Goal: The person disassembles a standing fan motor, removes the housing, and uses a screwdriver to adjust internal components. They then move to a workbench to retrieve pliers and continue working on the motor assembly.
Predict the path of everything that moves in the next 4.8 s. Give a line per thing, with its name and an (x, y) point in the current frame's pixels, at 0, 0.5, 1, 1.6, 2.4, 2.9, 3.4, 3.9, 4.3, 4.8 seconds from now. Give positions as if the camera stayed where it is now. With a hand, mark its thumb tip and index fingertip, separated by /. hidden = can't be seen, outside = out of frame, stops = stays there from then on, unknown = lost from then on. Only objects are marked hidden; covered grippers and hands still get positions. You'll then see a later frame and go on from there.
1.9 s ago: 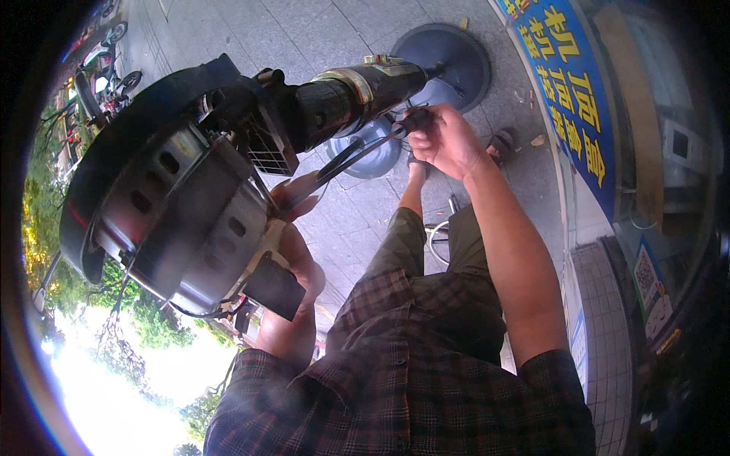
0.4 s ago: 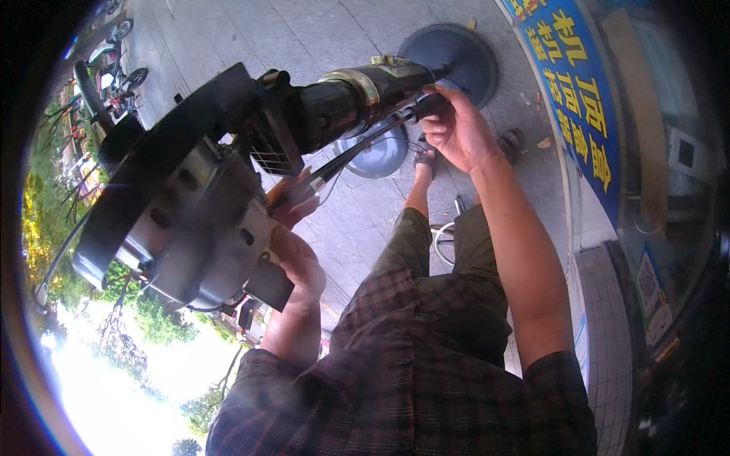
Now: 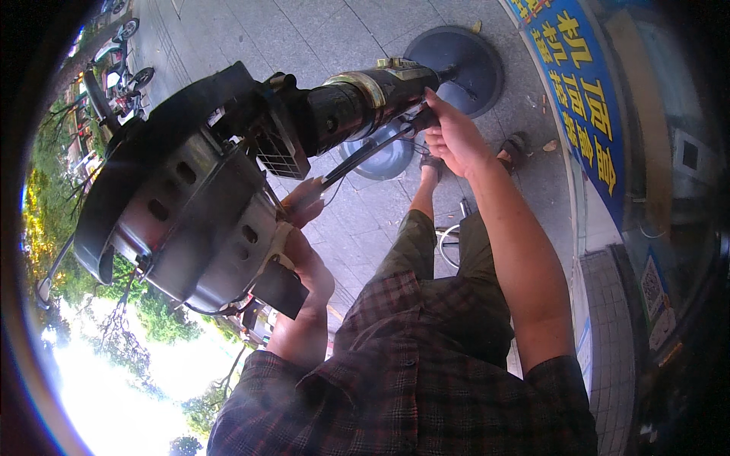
black pedestal fan with exposed motor: (299, 123) (302, 124) (301, 129) (304, 140) (308, 138) (307, 133) (298, 129) (301, 131) stops
left hand: (285, 238)/(284, 184) (278, 237)/(288, 189) (259, 254)/(278, 195) (261, 260)/(269, 207) (262, 266)/(258, 211) (271, 270)/(269, 203) (259, 250)/(280, 201) (263, 257)/(280, 207) (267, 252)/(282, 204) (264, 244)/(288, 190)
right hand: (430, 95)/(430, 115) (442, 103)/(426, 113) (445, 100)/(429, 116) (447, 87)/(444, 108) (448, 78)/(447, 102) (446, 75)/(437, 94) (445, 75)/(434, 90) (440, 86)/(441, 109) (451, 95)/(451, 117) (449, 88)/(445, 108)

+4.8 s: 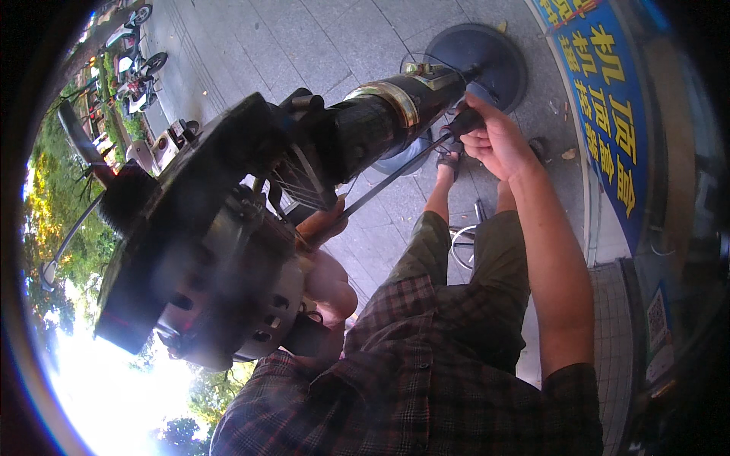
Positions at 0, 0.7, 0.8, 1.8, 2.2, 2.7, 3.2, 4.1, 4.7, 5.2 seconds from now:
long screwdriver with black and red handle: (417, 157) (417, 157) (416, 157) (417, 150) (416, 147) (418, 145) (432, 150) (523, 201) (534, 247) (521, 266)
black pedestal fan with exposed motor: (325, 142) (327, 145) (326, 145) (327, 144) (327, 141) (322, 132) (324, 137) (363, 137) stops
left hand: (282, 261)/(307, 202) (283, 285)/(300, 216) (282, 286)/(298, 217) (286, 297)/(291, 219) (286, 281)/(288, 202) (305, 239)/(280, 191) (322, 241)/(325, 202) (399, 273)/(408, 262) unknown
right hand: (478, 97)/(473, 118) (474, 101)/(472, 123) (475, 96)/(472, 119) (477, 90)/(469, 109) (476, 85)/(466, 100) (481, 90)/(473, 100) (501, 101)/(485, 105) (578, 218)/(563, 231) (578, 273)/(565, 277) (562, 286)/(551, 290)

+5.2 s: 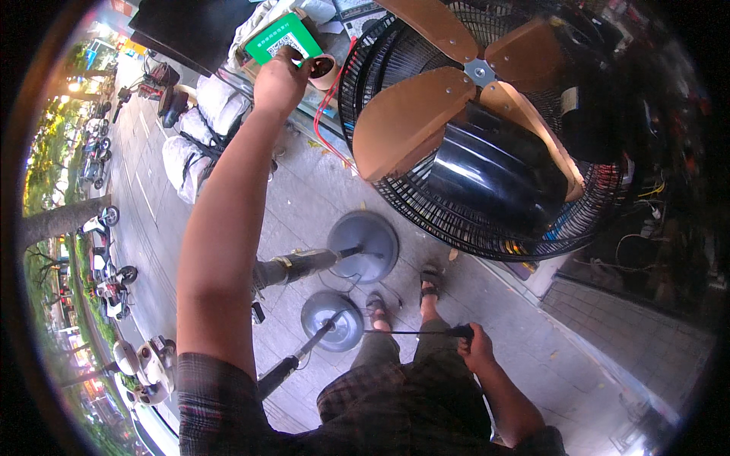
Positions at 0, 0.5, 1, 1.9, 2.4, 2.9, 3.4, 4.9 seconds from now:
long screwdriver with black and red handle: (431, 333) (441, 319) (395, 300) (384, 290) (373, 289) (357, 291) (345, 290) (336, 273)
black pedestal fan with exposed motor: (276, 271) (276, 271) (276, 271) (270, 278) (259, 286) (248, 285) (250, 289) (262, 295)
left hand: (310, 58)/(294, 59) (339, 341)/(329, 327) (262, 315)/(216, 299) (249, 313)/(215, 301) (229, 315)/(212, 306) (212, 316)/(200, 303) (214, 324)/(219, 310) (218, 342)/(231, 322)
right hand: (473, 322)/(467, 331) (479, 300)/(475, 313) (442, 285)/(433, 298) (436, 278)/(423, 286) (431, 276)/(415, 282) (411, 273)/(399, 283) (399, 272)/(386, 282) (388, 250)/(378, 259)

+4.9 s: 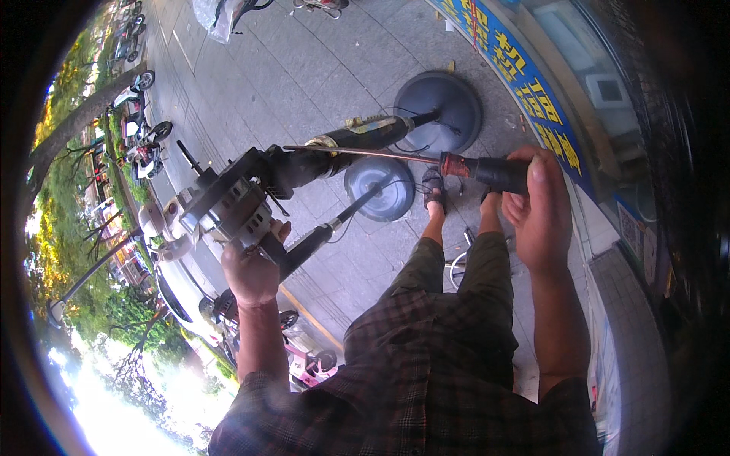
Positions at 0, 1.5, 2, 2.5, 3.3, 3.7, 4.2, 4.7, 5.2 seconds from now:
long screwdriver with black and red handle: (433, 162) (386, 196) (363, 223) (385, 197) (362, 224) (481, 229) (406, 237) (412, 225) (401, 241)
black pedestal fan with exposed motor: (297, 168) (279, 201) (277, 203) (277, 207) (279, 211) (305, 220) (310, 234) (293, 241) (277, 215)
left hand: (221, 246)/(245, 208) (221, 281)/(238, 239) (221, 278)/(238, 239) (219, 278)/(238, 242) (219, 282)/(239, 246) (267, 313)/(262, 262) (354, 349)/(351, 287) (377, 366)/(339, 280) (305, 269)/(288, 219)
right hand: (539, 160)/(510, 162) (487, 194)/(469, 182) (437, 268)/(446, 214) (488, 190)/(468, 182) (433, 254)/(439, 214) (573, 207)/(546, 201) (390, 238)/(385, 229) (401, 236)/(400, 223) (353, 189)/(346, 169)

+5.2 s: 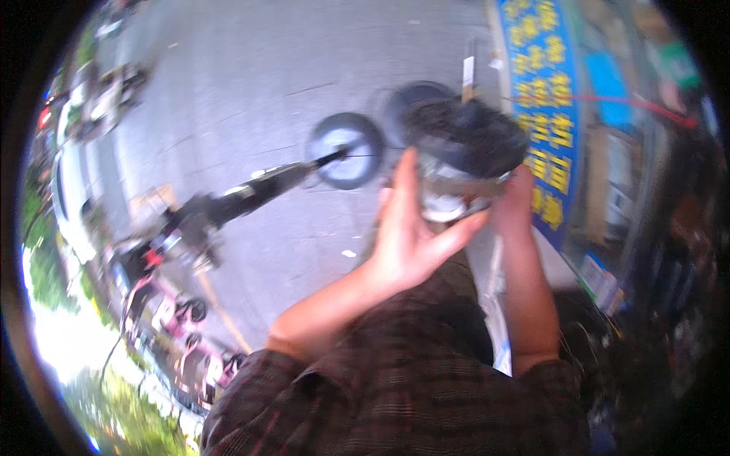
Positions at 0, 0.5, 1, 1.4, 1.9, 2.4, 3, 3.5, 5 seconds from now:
long screwdriver with black and red handle: (491, 226) (459, 231) (431, 235) (270, 230) (247, 222) (253, 212) (427, 238) (486, 257) (557, 311)
black pedestal fan with exposed motor: (451, 148) (457, 109) (453, 115) stops
black pedestal fan with exposed motor: (234, 203) (234, 203) (234, 203) (230, 206) (230, 204) (231, 204) (242, 175) (233, 162) (345, 187)
left hand: (478, 224)/(419, 153) (462, 195)/(388, 122) (245, 232)/(221, 236) (236, 218)/(222, 207) (242, 217)/(230, 206) (234, 216)/(226, 204) (228, 196)/(225, 175) (213, 181)/(212, 168) (403, 228)/(407, 218)
right hand: (479, 165)/(475, 144) (473, 183)/(469, 177) (412, 237)/(411, 230) (264, 233)/(250, 203) (240, 227)/(223, 192) (245, 220)/(237, 195) (421, 244)/(420, 232) (476, 259)/(478, 253) (546, 328)/(545, 320)

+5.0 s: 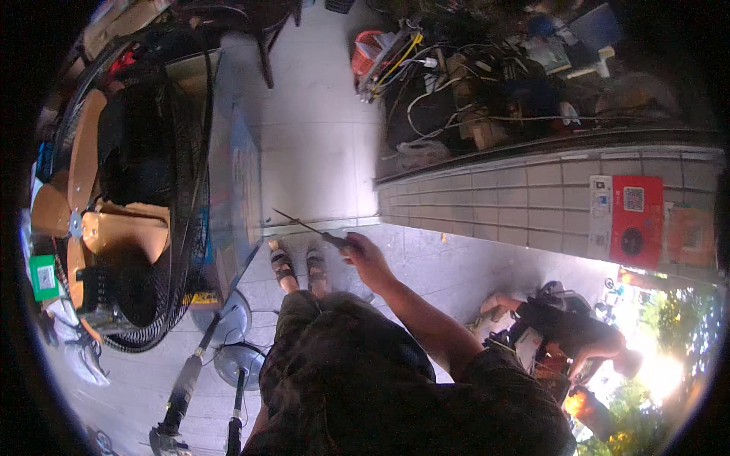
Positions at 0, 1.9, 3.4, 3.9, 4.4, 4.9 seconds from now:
long screwdriver with black and red handle: (322, 234) outside hidden hidden hidden hidden
left hand: (270, 383)/(265, 376) (221, 108)/(216, 109) outside outside outside (241, 28)/(234, 35)
right hand: (343, 252)/(340, 245) outside outside outside (452, 10)/(451, 14) (451, 21)/(452, 28)

